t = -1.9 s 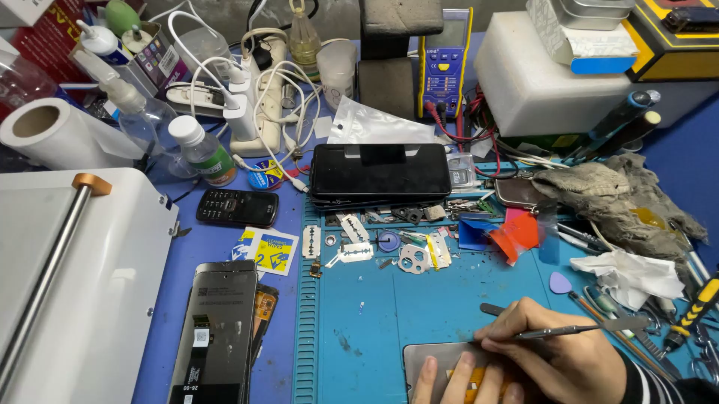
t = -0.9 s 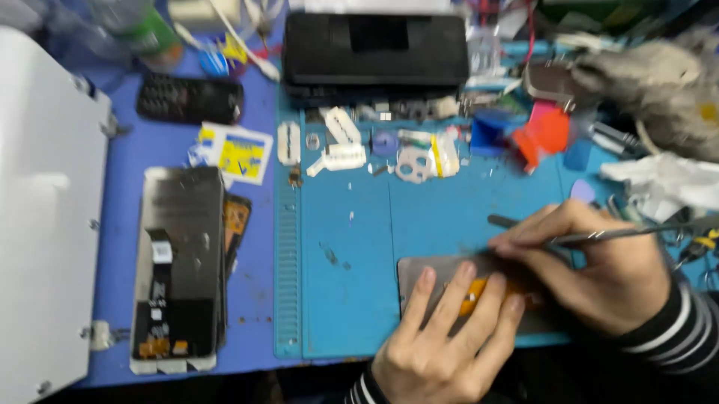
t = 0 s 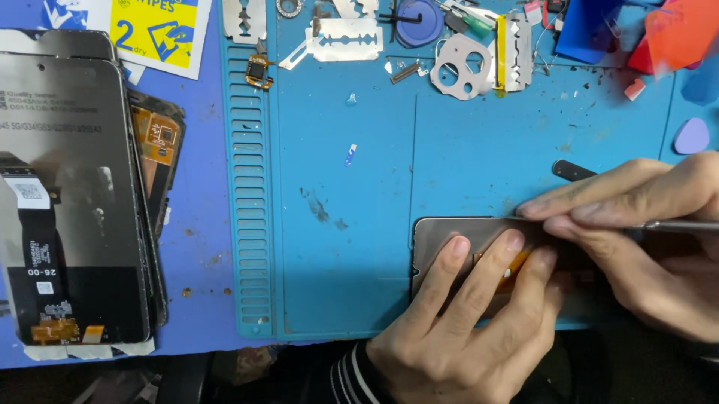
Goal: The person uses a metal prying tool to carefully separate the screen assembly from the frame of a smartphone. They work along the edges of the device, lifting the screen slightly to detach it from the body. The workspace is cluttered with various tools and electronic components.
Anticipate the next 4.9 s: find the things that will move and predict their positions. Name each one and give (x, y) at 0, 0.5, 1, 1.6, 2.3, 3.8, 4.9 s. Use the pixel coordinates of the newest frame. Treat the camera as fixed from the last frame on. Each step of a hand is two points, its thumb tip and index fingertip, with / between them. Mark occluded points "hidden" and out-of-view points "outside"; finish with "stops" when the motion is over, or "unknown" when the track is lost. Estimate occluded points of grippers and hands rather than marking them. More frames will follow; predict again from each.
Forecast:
metal prying tool: (654, 226) (660, 226) (658, 224) (658, 216) (652, 216) (635, 216) (628, 218)
left hand: (560, 297)/(550, 283) (567, 285)/(554, 275) (563, 296)/(560, 275) (557, 293)/(549, 275) (555, 296)/(551, 276) (538, 309)/(551, 268) (535, 314)/(556, 264)
right hand: (551, 208)/(540, 223) (558, 217)/(550, 217) (563, 228)/(568, 232) (557, 211)/(550, 222) (544, 210)/(535, 218) (536, 200)/(528, 209) (530, 199)/(531, 224)

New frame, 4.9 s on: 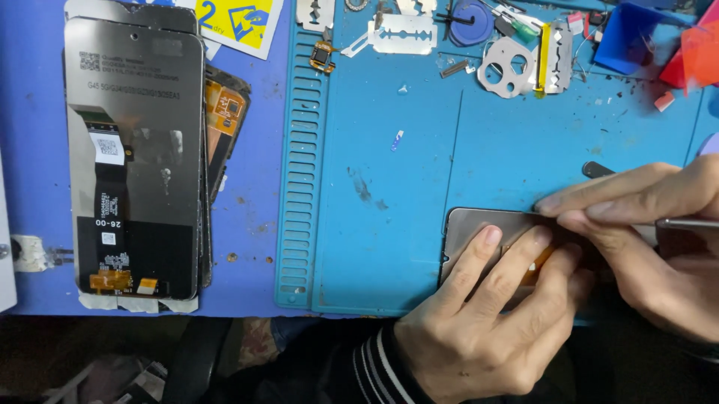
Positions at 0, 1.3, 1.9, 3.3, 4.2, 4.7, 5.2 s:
metal prying tool: (665, 223) (659, 218) (647, 215) (628, 220) (612, 211) (591, 212) (592, 214)
left hand: (570, 306)/(591, 262) (570, 308)/(594, 257) (568, 304)/(579, 265) (560, 305)/(572, 276) (556, 298)/(567, 271) (555, 306)/(567, 278) (551, 307)/(564, 279)
right hand: (565, 198)/(563, 223) (565, 211)/(614, 210) (557, 213)/(603, 210) (538, 218)/(564, 214) (533, 211)/(555, 207) (516, 215)/(535, 212) (514, 214)/(545, 209)

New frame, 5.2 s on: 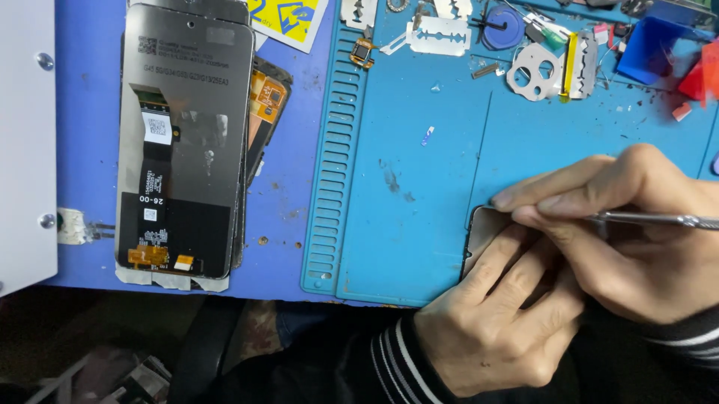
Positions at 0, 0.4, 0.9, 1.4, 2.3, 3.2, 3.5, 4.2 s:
gray phone screen assembly with orange flex cable: (567, 269) (569, 272) (563, 270) (564, 272) (560, 273) (561, 274) (563, 276) (578, 286)
metal prying tool: (613, 217) (612, 220) (623, 218) (619, 217) (597, 208) (606, 207) (596, 210) outside
left hand: (572, 305)/(581, 280) (573, 305)/(585, 276) (569, 307)/(587, 275) (568, 301)/(583, 277) (563, 306)/(584, 277) (566, 306)/(583, 282) (565, 304)/(585, 279) (684, 285)/(679, 258)
right hand: (535, 216)/(568, 211) (538, 221)/(564, 213) (537, 215)/(580, 207) (540, 212)/(578, 206) (525, 216)/(554, 204) (532, 213)/(565, 204) (531, 219)/(554, 209) outside/(713, 240)

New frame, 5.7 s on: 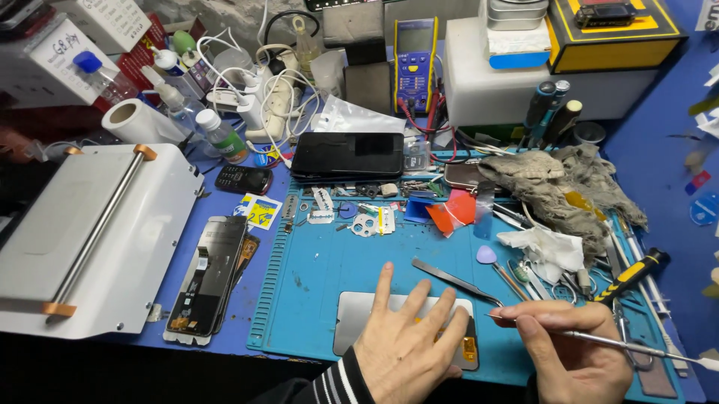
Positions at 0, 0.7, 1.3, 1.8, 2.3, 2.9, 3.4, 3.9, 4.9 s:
gray phone screen assembly with orange flex cable: (407, 330) (408, 330) (406, 329) (405, 337) (397, 360) (359, 370) (371, 363) (376, 358) (375, 351)
metal prying tool: (607, 341) (601, 327) (598, 331) (601, 341) (600, 339) (608, 338) (517, 324) (489, 344) (498, 350)
left hand: (463, 368)/(461, 310) (480, 373)/(460, 304) (478, 373)/(441, 298) (472, 369)/(455, 303) (479, 383)/(509, 360) (355, 398)/(387, 379) (379, 356)/(401, 343) (394, 346)/(405, 335) (389, 335)/(405, 329)
right hand: (524, 312)/(541, 321) (542, 297)/(560, 307) (543, 300)/(557, 311) (546, 307)/(562, 320) (558, 315)/(577, 327) (599, 329)/(581, 326) (482, 316)/(489, 320) (458, 345)/(444, 334) (456, 339)/(448, 338)

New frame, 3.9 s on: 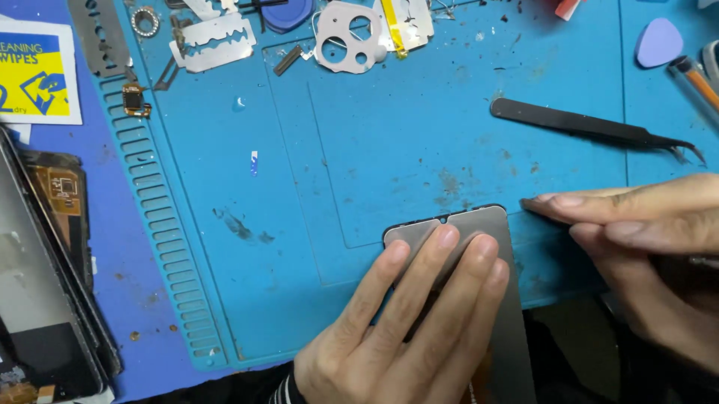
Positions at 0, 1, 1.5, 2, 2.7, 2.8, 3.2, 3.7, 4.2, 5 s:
metal prying tool: (668, 238) (663, 230) (658, 237) (667, 245) (661, 244) (668, 250) (659, 236) (655, 231) (671, 238) (654, 241)
left hand: (489, 299)/(506, 270) (484, 294)/(503, 257) (486, 290)/(504, 254) (496, 281)/(509, 253) (490, 299)/(502, 255) (493, 300)/(505, 255) (491, 300)/(503, 256) (490, 303)/(505, 255) (492, 294)/(504, 254) (488, 298)/(502, 255)
right hand: (579, 233)/(542, 213) (559, 212)/(531, 203) (554, 198)/(569, 231) (557, 201)/(571, 237) (543, 197)/(547, 218) (557, 208)/(547, 217) (545, 188)/(549, 218) (536, 192)/(552, 216) (561, 203)/(603, 218) (534, 198)/(573, 230)

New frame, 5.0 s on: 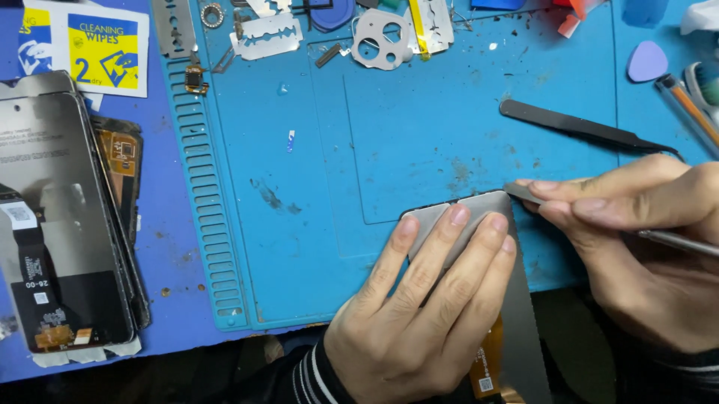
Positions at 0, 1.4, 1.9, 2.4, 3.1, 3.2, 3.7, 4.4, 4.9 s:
metal prying tool: (652, 235) (668, 240) (667, 244) (664, 236) (666, 236) (657, 213) (672, 238) (667, 228) (659, 202)
right hand: (543, 195)/(578, 225) (560, 201)/(557, 220) (556, 215)/(600, 229) (556, 203)/(574, 223) (560, 199)/(553, 211) (547, 180)/(552, 201) (563, 201)/(551, 216) (555, 191)/(552, 211) (548, 177)/(537, 192)

